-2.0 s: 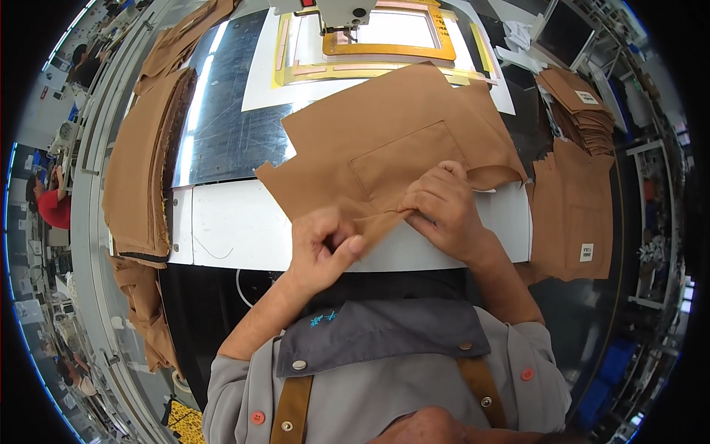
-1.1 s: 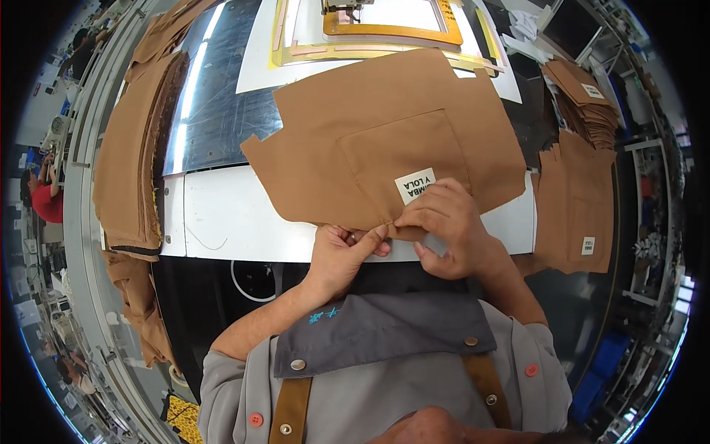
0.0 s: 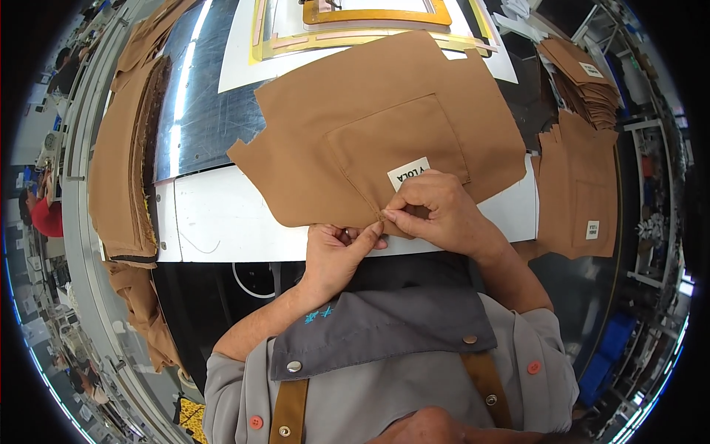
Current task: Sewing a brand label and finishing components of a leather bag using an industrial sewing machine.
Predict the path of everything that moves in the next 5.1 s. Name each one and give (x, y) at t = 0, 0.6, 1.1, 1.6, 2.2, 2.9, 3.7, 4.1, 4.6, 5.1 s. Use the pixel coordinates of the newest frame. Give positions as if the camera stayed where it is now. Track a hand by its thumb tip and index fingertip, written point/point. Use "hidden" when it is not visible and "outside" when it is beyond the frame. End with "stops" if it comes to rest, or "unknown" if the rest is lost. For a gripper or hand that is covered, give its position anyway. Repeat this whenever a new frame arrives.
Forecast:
grey thread snips on a black cord: hidden hidden (544, 65) (559, 87) (404, 190) (398, 190) (397, 189) (389, 195) (388, 201) (394, 202)
right hand: (392, 218)/(400, 216) (389, 213)/(395, 211) (542, 79)/(542, 78) (569, 90)/(569, 84) (411, 197)/(407, 176) (396, 210)/(401, 185) (393, 212)/(402, 184) (390, 215)/(389, 185) (389, 211)/(388, 194) (396, 218)/(395, 199)

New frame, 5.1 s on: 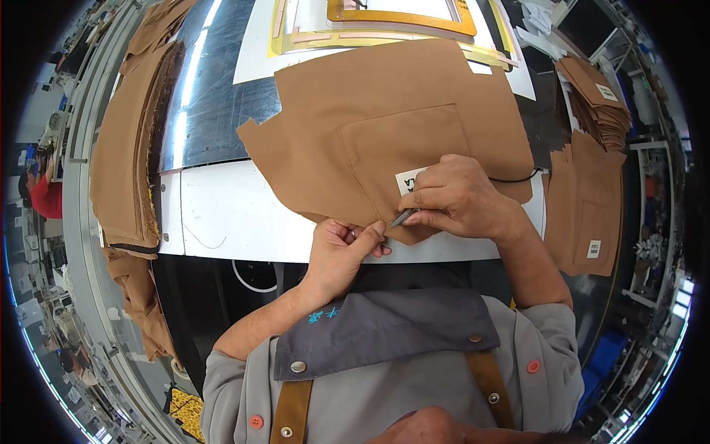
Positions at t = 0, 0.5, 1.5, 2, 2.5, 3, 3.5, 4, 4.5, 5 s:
brown fabric panel with labelled pocket: (387, 141) (388, 141) (388, 141) (388, 140) (399, 138) (412, 137) (413, 125) (517, 93) (590, 200) (584, 197)
grey thread snips on a black cord: (409, 212) (404, 209) (406, 209) (436, 175) (566, 98) (560, 94) hidden hidden hidden hidden
left hand: (380, 225)/(386, 226) (380, 227)/(385, 230) (378, 224)/(385, 233) (377, 224)/(384, 231) (378, 227)/(382, 231) (368, 230)/(372, 231) (339, 191)/(349, 181) (511, 116)/(500, 114) (558, 233)/(551, 226) (538, 253)/(566, 239)
right hand: (409, 227)/(409, 208) (405, 225)/(405, 205) (405, 225)/(405, 205) (428, 188)/(430, 170) (563, 102)/(568, 88) (567, 108)/(567, 92) (463, 205)/(488, 144) (610, 123)/(603, 106) (616, 237)/(617, 222) (594, 261)/(607, 263)

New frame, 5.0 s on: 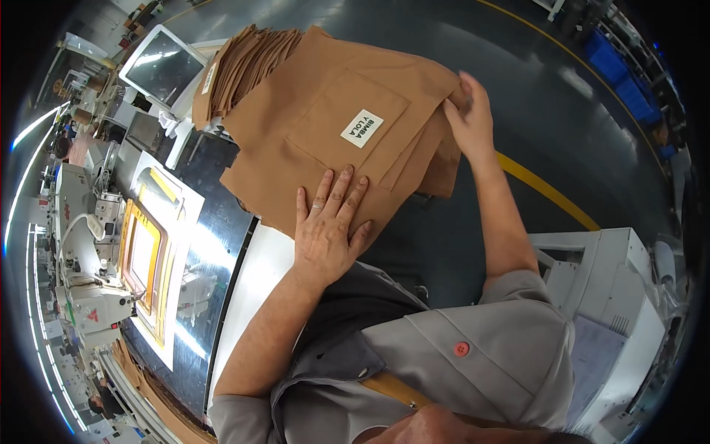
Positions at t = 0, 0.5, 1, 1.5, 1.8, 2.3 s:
left hand: (365, 225)/(362, 179) (370, 232)/(386, 195) (370, 232)/(385, 195) unknown
right hand: (443, 103)/(454, 80) (406, 186)/(402, 176) (396, 194)/(391, 185) (396, 195)/(391, 184) (396, 192)/(390, 182) (392, 183)/(386, 173)

